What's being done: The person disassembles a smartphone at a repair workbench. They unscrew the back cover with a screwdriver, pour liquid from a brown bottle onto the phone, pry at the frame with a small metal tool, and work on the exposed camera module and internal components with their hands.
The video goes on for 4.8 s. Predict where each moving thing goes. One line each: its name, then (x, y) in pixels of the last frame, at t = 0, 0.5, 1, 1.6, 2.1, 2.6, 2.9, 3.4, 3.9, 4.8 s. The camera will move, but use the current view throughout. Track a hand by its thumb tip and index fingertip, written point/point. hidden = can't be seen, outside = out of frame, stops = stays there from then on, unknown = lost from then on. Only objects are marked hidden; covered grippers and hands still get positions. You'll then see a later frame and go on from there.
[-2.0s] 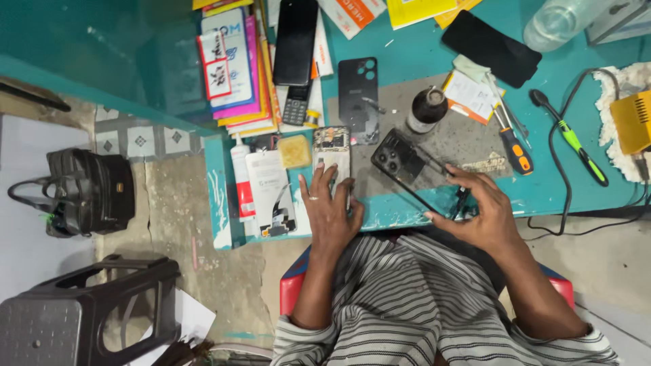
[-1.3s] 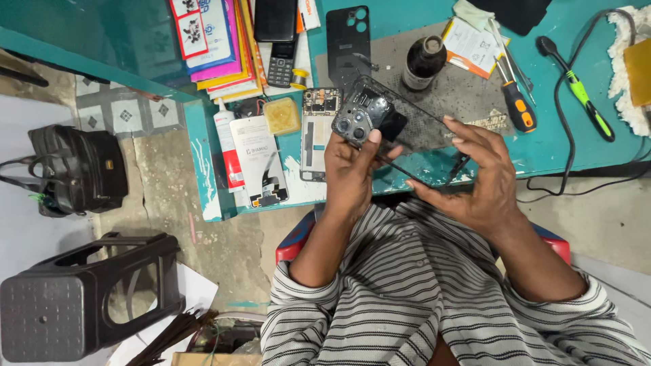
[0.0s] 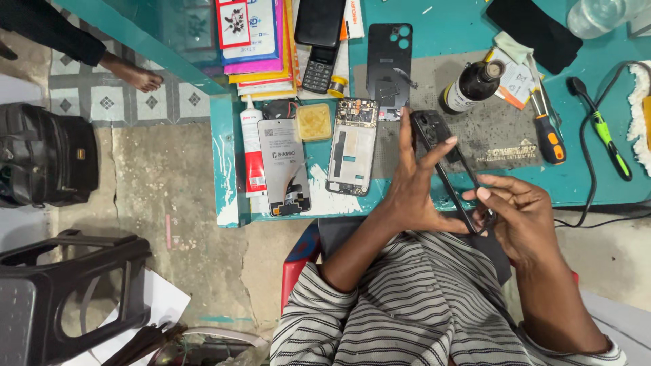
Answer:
black phone housing frame with camera lenses: (451, 171) (447, 154) (443, 148) (443, 147) (446, 150) (438, 142) (431, 141) (437, 138) (477, 129) (555, 151)
brown bottle: (471, 86) (471, 86) (471, 86) (471, 86) (471, 86) (471, 86) (471, 86) (471, 86) (471, 86) (644, 136)
left hand: (473, 231)/(449, 140) (474, 212)/(446, 120) (467, 208)/(442, 114) (473, 203)/(444, 116) (478, 205)/(447, 122) (473, 189)/(429, 118) (469, 183)/(423, 118) (474, 186)/(425, 114) (495, 195)/(444, 112) (540, 140)/(513, 131)
right hand: (485, 192)/(480, 178) (474, 181)/(471, 166) (469, 176)/(466, 159) (469, 172)/(463, 158) (473, 161)/(475, 149) (476, 182)/(480, 170) (464, 185)/(476, 175) (475, 180)/(481, 175) (537, 124)/(562, 100) outside

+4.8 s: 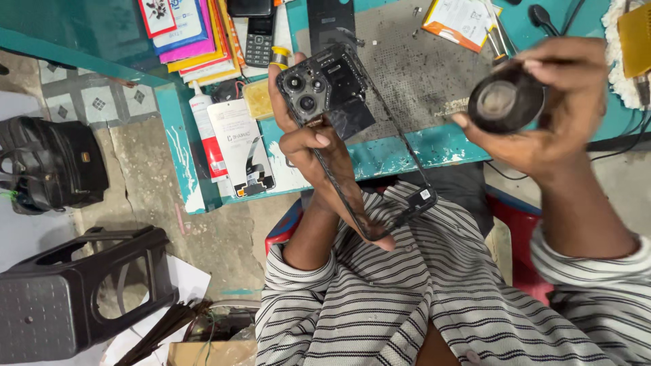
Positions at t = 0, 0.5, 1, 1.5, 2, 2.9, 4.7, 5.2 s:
black phone housing frame with camera lenses: (356, 142) (361, 143) (357, 150) (363, 156) (366, 169) (390, 198) (411, 133) (422, 120)
brown bottle: (506, 100) (549, 116) (548, 118) (543, 111) (536, 101) (532, 99) (435, 41) (423, 43)
left hand: (332, 138)/(325, 128) (388, 228)/(329, 139) (340, 164)/(327, 142) (328, 137)/(333, 149) (335, 146)/(328, 138) (367, 172)/(356, 167) (443, 185)/(390, 123) (449, 179)/(404, 111)
right hand: (467, 120)/(530, 67) (539, 155)/(524, 150) (531, 158)/(511, 160) (523, 156)/(499, 156) (517, 145)/(493, 142) (525, 130)/(506, 118) (396, 52)/(421, 23) (519, 59)/(540, 53)

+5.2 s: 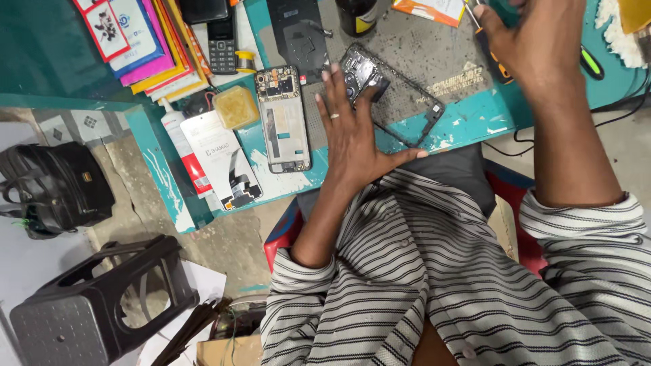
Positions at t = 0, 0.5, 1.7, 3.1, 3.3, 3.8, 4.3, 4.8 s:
black phone housing frame with camera lenses: (390, 96) (388, 96) (367, 93) (345, 79) (345, 77) (345, 76) stops
thin metal scraping tool: (473, 17) hidden (435, 112) (414, 89) (416, 88) (418, 88) (417, 90) (414, 86)
left hand: (424, 154)/(370, 88) (418, 146)/(387, 83) (406, 135)/(370, 79) (388, 122)/(374, 76) stops

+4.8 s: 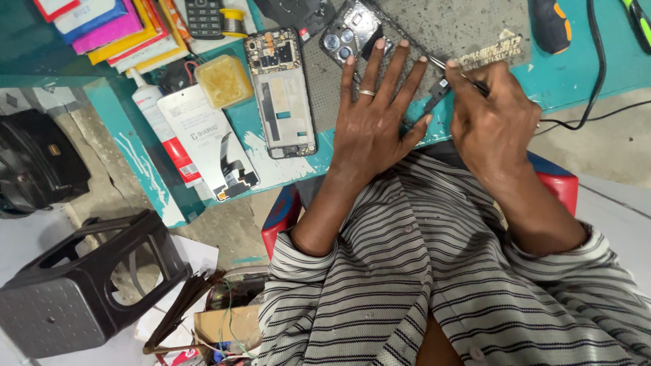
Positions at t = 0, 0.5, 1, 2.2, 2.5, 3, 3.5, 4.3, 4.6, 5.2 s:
black phone housing frame with camera lenses: (386, 63) (386, 61) hidden (387, 54) (384, 53) (380, 52) (380, 50) (386, 52) (402, 61) (426, 59)
thin metal scraping tool: (468, 78) (470, 81) (466, 73) (465, 61) (462, 58) (457, 50) (451, 42) (450, 72) (465, 75) (472, 46)
right hand: (468, 96)/(452, 70) (468, 95)/(451, 70) (467, 90)/(451, 68) (462, 79)/(445, 51) (462, 74)/(442, 47) (459, 66)/(439, 43) (448, 49)/(434, 35) (443, 67)/(444, 45) (465, 73)/(456, 54) (481, 54)/(478, 35)

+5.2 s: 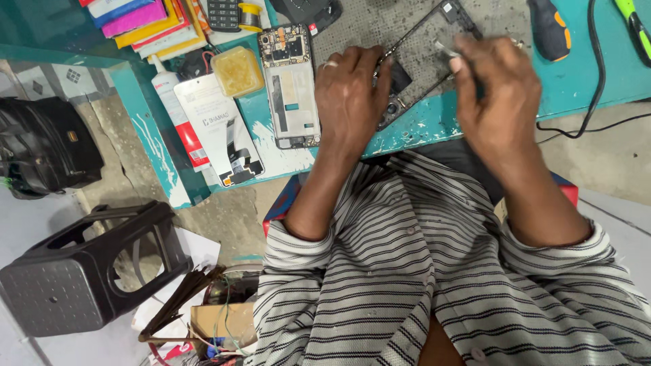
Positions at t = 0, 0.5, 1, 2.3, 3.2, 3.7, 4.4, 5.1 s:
black phone housing frame with camera lenses: (417, 66) (412, 56) (406, 55) (413, 54) (415, 56) (416, 55) (419, 54) (420, 49)
thin metal scraping tool: (455, 56) (409, 76) (402, 73) (409, 69) (410, 76) (413, 74) (419, 70) (413, 70)
left hand: (386, 62)/(377, 50) (392, 114)/(360, 63) (385, 112)/(353, 72) (396, 109)/(356, 67) (395, 114)/(355, 74) (396, 113)/(356, 73) (399, 111)/(356, 70) (398, 109)/(357, 66)
right hand: (463, 64)/(460, 47) (400, 87)/(386, 64) (395, 86)/(380, 65) (399, 79)/(385, 63) (399, 88)/(385, 68) (402, 82)/(386, 62) (409, 79)/(392, 55) (401, 77)/(387, 59)

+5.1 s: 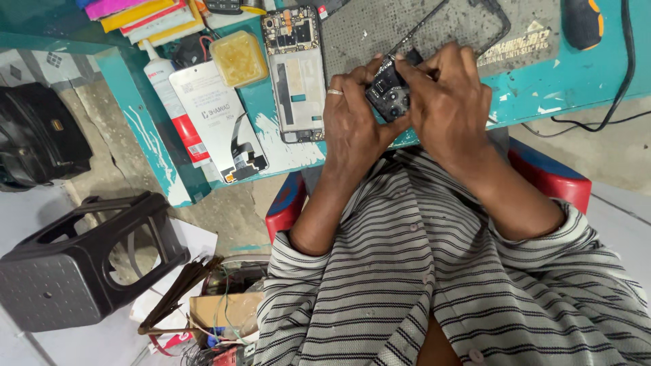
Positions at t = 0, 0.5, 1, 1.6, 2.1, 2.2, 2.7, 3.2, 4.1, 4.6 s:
black phone housing frame with camera lenses: (436, 51) (437, 53) (435, 56) (440, 53) (439, 55) (441, 54) (439, 55) (454, 52) (425, 48) (414, 52)
thin metal scraping tool: (429, 72) (431, 74) (434, 75) (428, 78) (427, 80) (424, 81) (450, 68) (483, 63) (433, 69) (433, 77)
left hand: (411, 111)/(371, 68) (411, 111)/(371, 70) (410, 116)/(367, 74) (415, 109)/(372, 71) (415, 111)/(371, 69) (415, 108)/(371, 69) (419, 114)/(371, 71) (405, 61)/(403, 50) (370, 55)/(367, 47) (341, 33)/(334, 28)
right hand: (416, 79)/(402, 61) (420, 84)/(404, 60) (424, 86)/(407, 62) (416, 86)/(398, 64) (415, 88)/(400, 68) (413, 88)/(398, 69) (435, 80)/(417, 55) (465, 76)/(462, 59) (430, 80)/(424, 56) (418, 80)/(412, 61)

